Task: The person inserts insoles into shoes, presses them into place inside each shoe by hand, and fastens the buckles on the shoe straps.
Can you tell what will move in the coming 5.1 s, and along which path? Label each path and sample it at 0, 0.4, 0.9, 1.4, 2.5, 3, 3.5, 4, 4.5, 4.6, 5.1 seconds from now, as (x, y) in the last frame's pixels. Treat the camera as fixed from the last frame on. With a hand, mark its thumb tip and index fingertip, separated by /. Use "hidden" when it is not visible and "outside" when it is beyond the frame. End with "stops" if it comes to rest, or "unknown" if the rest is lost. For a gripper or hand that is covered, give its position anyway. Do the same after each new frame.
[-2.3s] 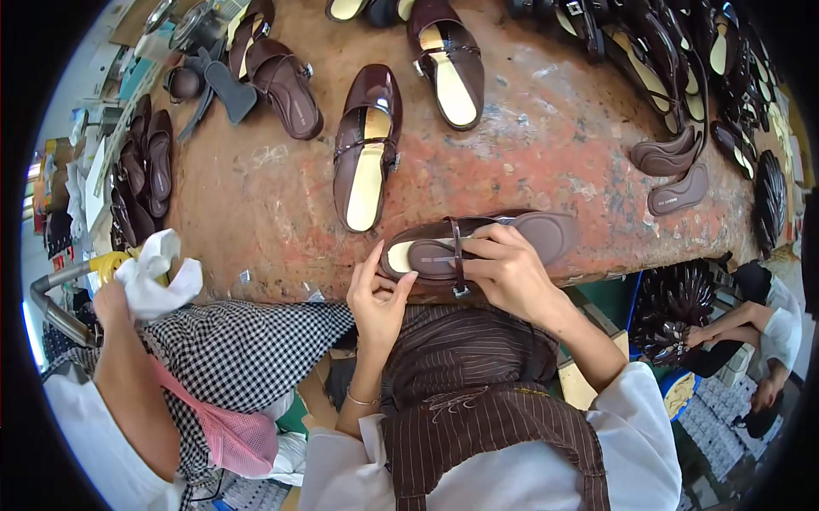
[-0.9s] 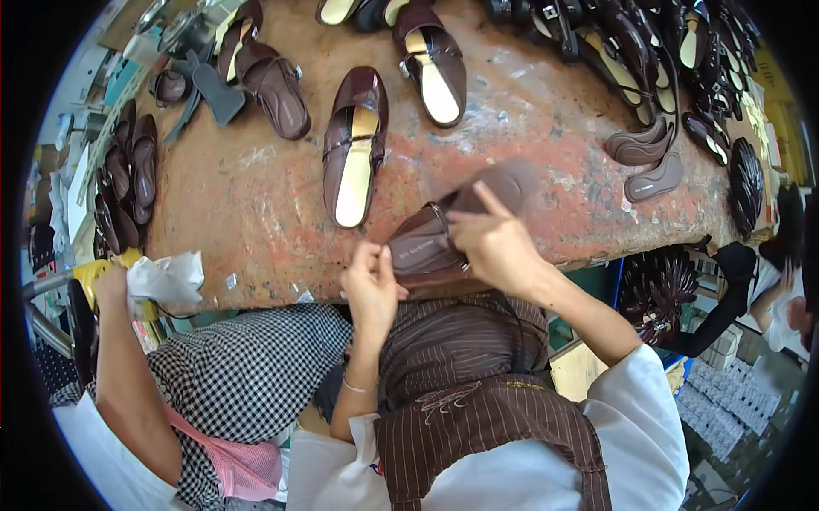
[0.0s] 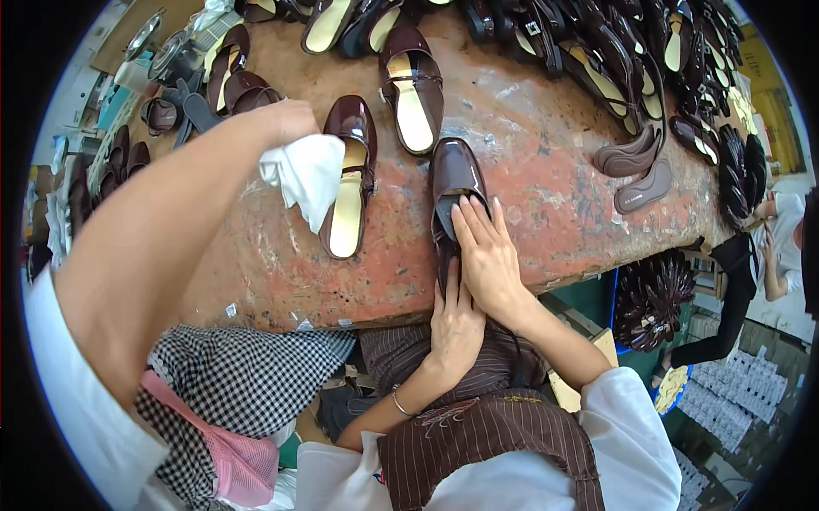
glossy brown buckle mule: (458, 211) (458, 207) (443, 200) (437, 206) (222, 198) (222, 198) (222, 198) hidden hidden hidden hidden
glossy brown buckle mule: (349, 176) (349, 176) (349, 176) (349, 176) (412, 278) (398, 286) (399, 288) (407, 288) (411, 283) (409, 281) (429, 227)
brown insole with grey underside: (454, 230) (456, 226) (447, 225) (438, 224) (231, 197) (231, 197) hidden hidden hidden hidden hidden
brown insole with grey underside: (644, 189) (644, 189) (644, 189) (644, 189) (493, 256) (427, 270) (417, 282) (421, 286) (420, 281) (419, 277) (431, 258)
left hand: (475, 303)/(474, 273) (480, 303)/(479, 276) (462, 309)/(467, 286) (472, 271)/(460, 270) (373, 313)/(374, 300) (363, 308)/(333, 285) (358, 306)/(339, 286) (345, 294)/(342, 288) (339, 286)/(344, 286) (336, 283)/(339, 285) (442, 320)/(428, 333)
right hand: (464, 236)/(459, 200) (463, 236)/(465, 198) (435, 218)/(440, 205) (487, 254)/(460, 228) (520, 269)/(507, 232) (408, 301)/(398, 285) (391, 306)/(385, 298) (400, 311)/(381, 293) (413, 312)/(397, 294) (415, 303)/(402, 295) (438, 267)/(429, 232)

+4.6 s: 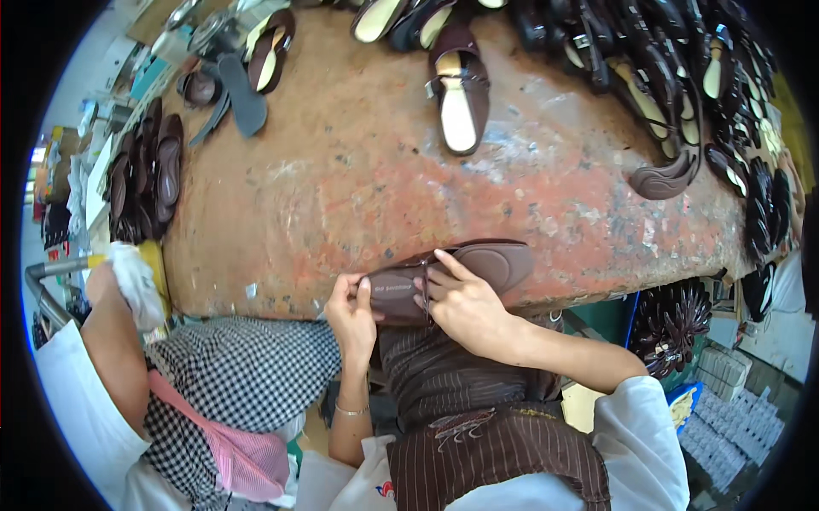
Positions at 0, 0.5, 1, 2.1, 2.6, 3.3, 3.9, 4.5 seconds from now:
glossy brown buckle mule: (438, 284) (469, 230) (473, 223) (468, 211) (470, 208) (189, 221) stops
glossy brown buckle mule: (458, 87) (458, 87) (458, 87) (458, 87) (458, 87) (458, 87) (458, 87) (452, 129)
brown insole with grey underside: (448, 281) (467, 263) (465, 247) hidden hidden (194, 235) stops
brown insole with grey underside: (242, 95) (242, 95) (242, 95) (242, 95) (242, 95) (242, 95) (543, 223) (567, 292)
left hand: (362, 278)/(365, 280) (468, 327)/(453, 339) (489, 319)/(488, 290) (486, 317)/(491, 288) (496, 306)/(491, 285) (276, 156)/(241, 128) (479, 294)/(508, 278) (402, 137)/(404, 120)
right hand: (443, 307)/(430, 298) (475, 272)/(469, 235) (471, 256)/(465, 221) (467, 244)/(469, 206) (458, 222)/(467, 222) (542, 252)/(530, 246) (542, 202)/(529, 170) (593, 262)/(554, 251)

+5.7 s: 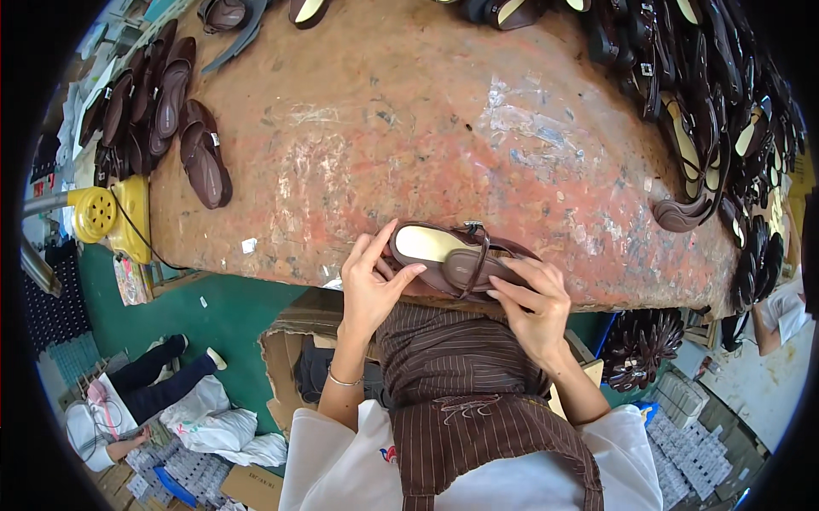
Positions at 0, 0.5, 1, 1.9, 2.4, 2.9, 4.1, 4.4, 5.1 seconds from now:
glossy brown buckle mule: (463, 261) (461, 261) (461, 259) (478, 247) (512, 212) (508, 205) (506, 198) (373, 128) (267, 104)
brown insole with grey underside: (499, 272) (471, 261) (471, 259) (491, 246) (519, 260) hidden hidden (371, 142) (315, 111)
left hand: (421, 267)/(394, 221) (419, 262)/(400, 225) (416, 250)/(401, 221) (408, 231)/(406, 234) (515, 317)/(519, 287) (504, 312)/(513, 284) (520, 291)/(517, 263) (404, 191)/(394, 188) (294, 36)/(300, 18)
right hand: (495, 294)/(496, 278) (459, 267)/(458, 258) (455, 265)/(455, 257) (491, 267)/(482, 239) (528, 292)/(520, 260) (507, 229)/(507, 202) (500, 211)/(503, 206) (561, 205)/(556, 177) (550, 236)/(551, 197)

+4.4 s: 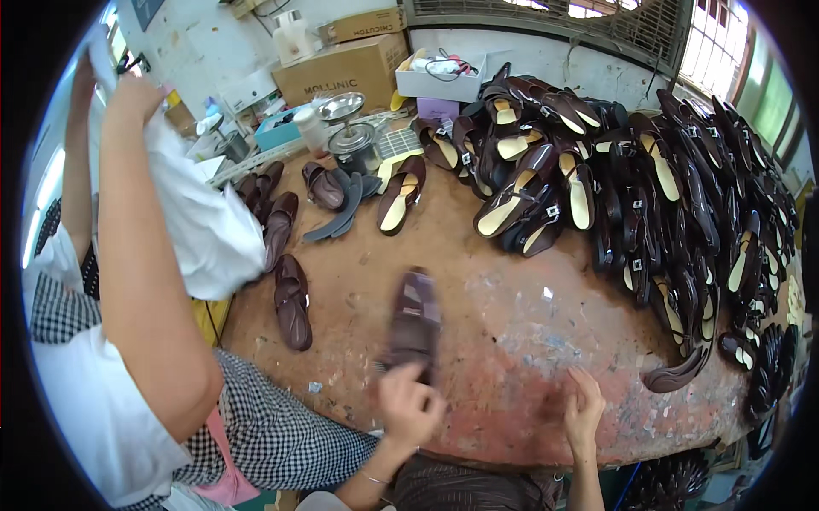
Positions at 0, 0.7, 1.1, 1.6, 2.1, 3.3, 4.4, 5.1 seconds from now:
glossy brown buckle mule: (413, 330) (321, 282) (321, 282) (321, 282) (321, 282) (321, 282) (321, 282) hidden
glossy brown buckle mule: hidden hidden hidden hidden hidden hidden (450, 277) (471, 442)
brown insole with grey underside: (411, 347) (366, 310) (340, 287) (340, 287) (340, 287) hidden hidden hidden
brown insole with grey underside: (340, 212) (340, 193) (311, 175) (576, 362) (621, 362) (615, 365) (573, 471) (521, 452)
brown insole with grey underside: hidden hidden hidden (551, 360) hidden hidden (618, 369) (618, 369)
brown insole with grey underside: hidden hidden hidden (503, 347) (571, 340) (573, 357) stops
brown insole with grey underside: hidden hidden hidden hidden (586, 303) (569, 270) stops
left hand: (435, 394)/(427, 393) (348, 204)/(354, 185) (317, 187)/(305, 183) (532, 386)/(558, 371) (584, 317)/(592, 277) (444, 123)/(441, 108) (419, 302)/(412, 285) (417, 442)/(405, 421)
right hand: (568, 398)/(565, 376) (557, 420)/(561, 387) (550, 416)/(555, 384) (592, 358)/(569, 341) (645, 341)/(618, 344) (620, 339)/(628, 336) (607, 438)/(566, 437) (507, 461)/(500, 451)

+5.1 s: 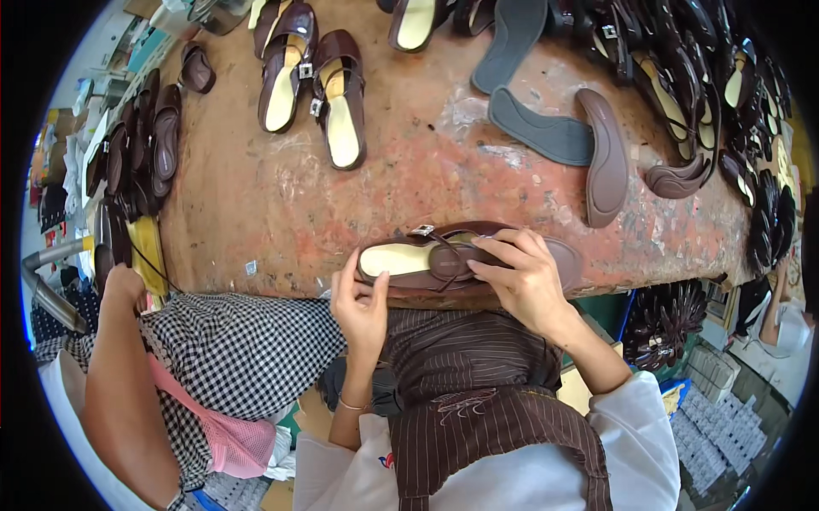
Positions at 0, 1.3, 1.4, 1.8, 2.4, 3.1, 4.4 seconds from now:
glossy brown buckle mule: (442, 259) (428, 259) (428, 258) (431, 263) (483, 241) (474, 208) (472, 198)
brown insole with grey underside: (505, 263) (442, 258) (441, 258) (449, 262) (483, 235) hidden hidden
left hand: (382, 274)/(360, 251) (398, 262)/(379, 247) (397, 258)/(380, 247) (374, 250)/(377, 253) (449, 297)/(439, 309) (491, 301)/(495, 269) (486, 302)/(490, 266)
right hand: (491, 279)/(479, 264) (427, 270)/(429, 262) (432, 272)/(430, 260) (431, 287)/(389, 269) (514, 189)/(521, 152) (482, 242)/(474, 206) (462, 200)/(466, 182)

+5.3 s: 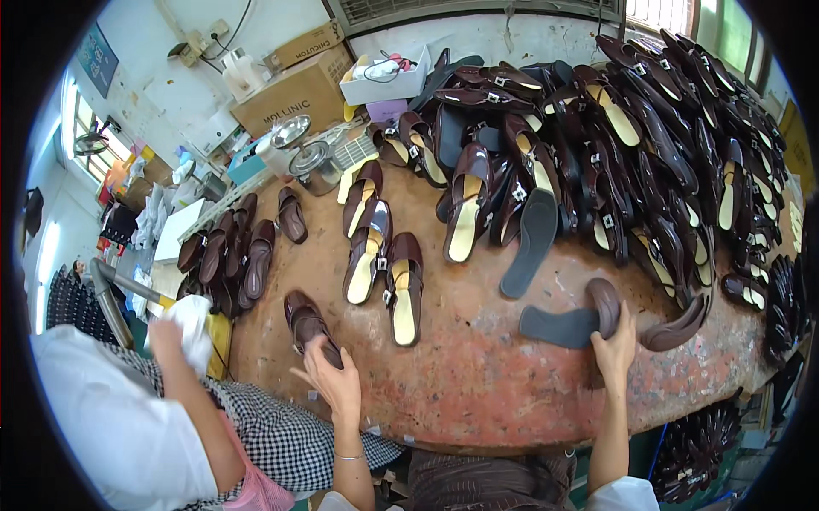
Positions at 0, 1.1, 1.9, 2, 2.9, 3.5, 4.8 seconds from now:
glossy brown buckle mule: hidden (461, 402) (459, 418) (458, 418) (465, 422) (481, 400) (505, 372)
brown insole with grey underside: (604, 319) (587, 403) (477, 422) (475, 421) (476, 423) (486, 400) hidden
left hand: (347, 354)/(337, 348) (417, 383)/(421, 375) (422, 415)/(409, 393) (421, 414)/(410, 393) (412, 398)/(412, 400) (428, 421)/(427, 428) (510, 458)/(515, 437)
right hand: (597, 336)/(625, 303) (600, 385)/(596, 349) (458, 425)/(459, 419) (454, 422)/(456, 416) (445, 432)/(420, 410) (505, 400)/(506, 383) (500, 405)/(504, 371)

